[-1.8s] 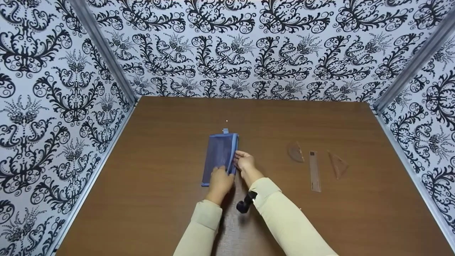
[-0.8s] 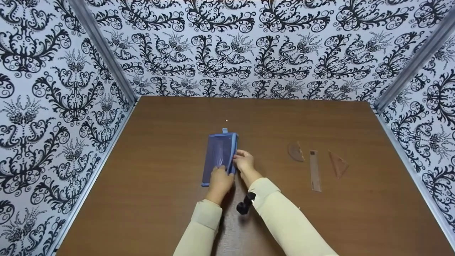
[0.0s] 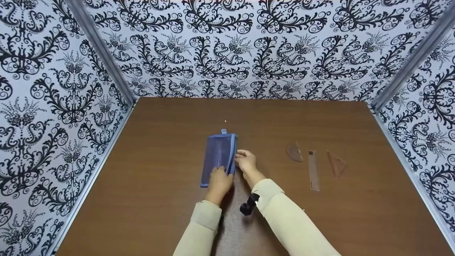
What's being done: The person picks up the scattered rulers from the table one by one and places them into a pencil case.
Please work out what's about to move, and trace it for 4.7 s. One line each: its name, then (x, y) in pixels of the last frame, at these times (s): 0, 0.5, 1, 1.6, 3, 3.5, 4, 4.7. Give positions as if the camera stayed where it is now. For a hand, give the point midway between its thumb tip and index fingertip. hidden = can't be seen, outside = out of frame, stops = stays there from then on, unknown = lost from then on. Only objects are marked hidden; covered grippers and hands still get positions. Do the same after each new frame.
right hand: (238, 158) (245, 157) (252, 154) (255, 154) (278, 155) (284, 155) (291, 154) (304, 155)

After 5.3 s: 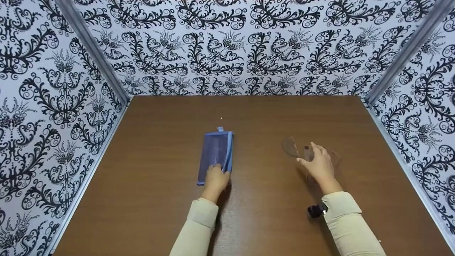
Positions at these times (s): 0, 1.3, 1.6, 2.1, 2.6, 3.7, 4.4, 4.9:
right hand: (307, 153) (314, 162) (315, 164) stops

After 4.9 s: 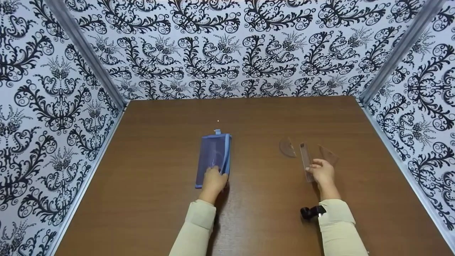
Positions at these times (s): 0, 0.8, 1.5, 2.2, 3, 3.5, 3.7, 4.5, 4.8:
clear straight ruler: (306, 162) (302, 156) (289, 151) (276, 150) (262, 154) (256, 157) (254, 157) (243, 160) (240, 161)
right hand: (311, 167) (305, 162) (293, 157) (280, 155) (267, 159) (260, 161) (258, 162) (248, 165) (245, 165)

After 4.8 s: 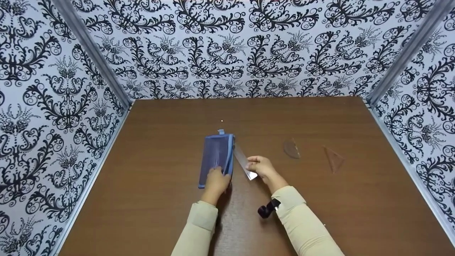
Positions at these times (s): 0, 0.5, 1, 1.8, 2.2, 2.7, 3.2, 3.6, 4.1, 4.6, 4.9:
clear straight ruler: (244, 161) (239, 162) (235, 163) (230, 162) (228, 162) (228, 162) (227, 162) (225, 161) stops
right hand: (248, 166) (243, 165) (238, 166) (235, 165) (232, 165) stops

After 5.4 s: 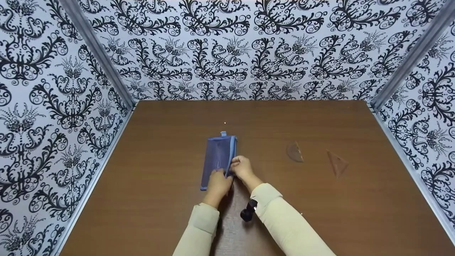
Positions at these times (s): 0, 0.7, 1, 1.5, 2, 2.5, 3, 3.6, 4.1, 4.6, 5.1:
right hand: (233, 167) (234, 167) (237, 165) (239, 161) (242, 158) (242, 156) unknown

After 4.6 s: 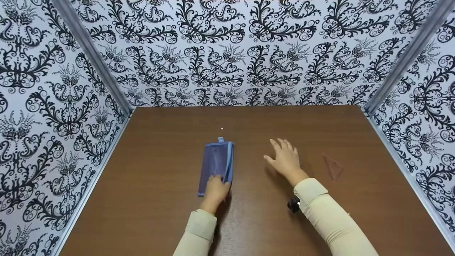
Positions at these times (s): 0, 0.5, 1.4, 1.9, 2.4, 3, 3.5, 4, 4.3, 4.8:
right hand: (269, 150) (277, 146) (285, 143) (288, 144) (290, 146) (291, 149) (292, 151) (293, 153) (293, 154) (293, 157)

